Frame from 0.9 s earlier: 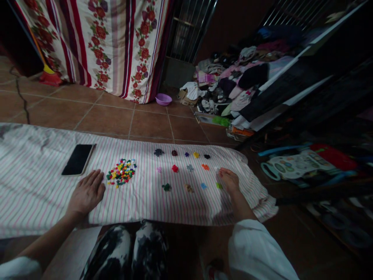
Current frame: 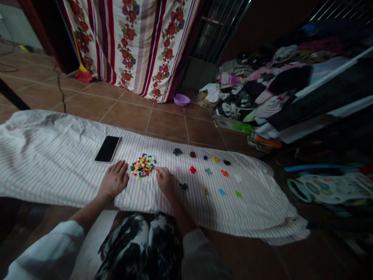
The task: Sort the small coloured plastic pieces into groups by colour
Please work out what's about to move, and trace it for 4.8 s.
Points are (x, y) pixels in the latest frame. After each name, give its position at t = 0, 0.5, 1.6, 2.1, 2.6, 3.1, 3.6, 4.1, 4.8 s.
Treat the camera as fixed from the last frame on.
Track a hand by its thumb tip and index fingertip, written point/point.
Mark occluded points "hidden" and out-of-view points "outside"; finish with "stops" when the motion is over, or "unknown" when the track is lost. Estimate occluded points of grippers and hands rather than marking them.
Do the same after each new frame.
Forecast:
small dark green plastic piece: hidden (152, 169) (161, 180) (189, 186) (182, 182) (183, 183) hidden hidden hidden
left hand: (127, 173)/(127, 165) (126, 174)/(127, 165) (129, 182)/(126, 169) (134, 197)/(127, 179) unknown
right hand: (159, 173)/(154, 170) (154, 172)/(151, 168) (163, 184)/(161, 180) (190, 190)/(188, 184) (185, 184)/(180, 180) (182, 185)/(180, 181) (181, 186)/(178, 181) (177, 184)/(175, 179) (147, 179)/(143, 173)

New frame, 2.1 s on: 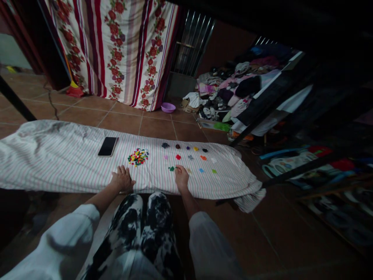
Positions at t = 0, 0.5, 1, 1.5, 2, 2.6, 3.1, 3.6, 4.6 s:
right hand: (177, 169)/(175, 167) (173, 167)/(169, 165) (171, 168)/(169, 166) (170, 168)/(167, 166) (166, 167)/(165, 163) (143, 166)/(139, 163) (141, 166)/(139, 163) (142, 167)/(141, 166) (153, 166)/(150, 166)

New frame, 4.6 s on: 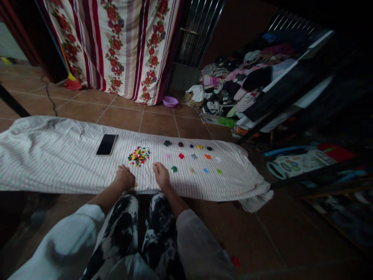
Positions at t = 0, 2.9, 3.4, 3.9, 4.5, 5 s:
small green plastic piece: (154, 165) (172, 169) (173, 168) hidden hidden hidden
right hand: (155, 166)/(152, 166) (176, 175)/(169, 167) (175, 173)/(170, 166) (172, 162)/(168, 161) (153, 157)/(149, 155) (151, 158)/(148, 154)

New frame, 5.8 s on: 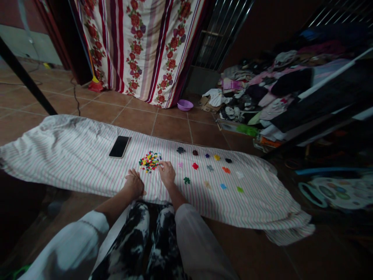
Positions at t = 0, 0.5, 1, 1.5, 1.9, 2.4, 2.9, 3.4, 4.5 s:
small green plastic piece: (159, 165) (161, 167) (162, 171) (171, 173) (189, 174) (186, 177) (184, 179) hidden hidden
right hand: (160, 166)/(159, 164) (162, 169)/(161, 166) (164, 174)/(160, 171) (173, 176)/(169, 172) (192, 178)/(186, 174) (190, 181)/(183, 176) (184, 180)/(181, 178) (183, 180)/(180, 177) (159, 171)/(154, 167)

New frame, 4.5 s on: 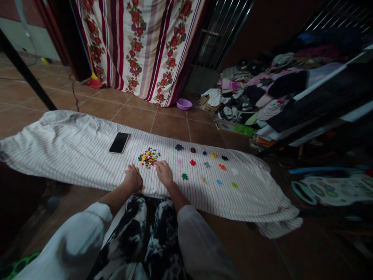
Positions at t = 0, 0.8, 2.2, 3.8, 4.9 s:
small red plastic piece: hidden hidden (154, 166) (159, 167) (196, 161)
right hand: (158, 166)/(153, 163) (153, 168)/(152, 164) (155, 169)/(153, 167) (161, 169)/(159, 167) (198, 163)/(194, 161)

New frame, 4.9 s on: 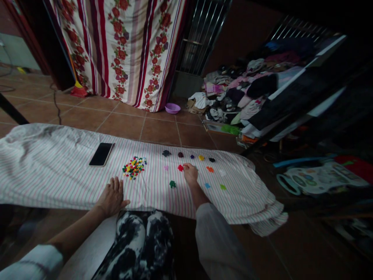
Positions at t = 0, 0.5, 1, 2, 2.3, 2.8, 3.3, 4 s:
left hand: (128, 199)/(121, 182) (128, 200)/(122, 183) (124, 185)/(124, 179) (125, 177)/(120, 169) stops
right hand: (186, 168)/(182, 166) (186, 168)/(182, 165) (186, 170)/(182, 166) (155, 164)/(151, 163) (144, 166)/(140, 164) (142, 165)/(139, 164) (139, 164)/(137, 162) (138, 164)/(137, 164)

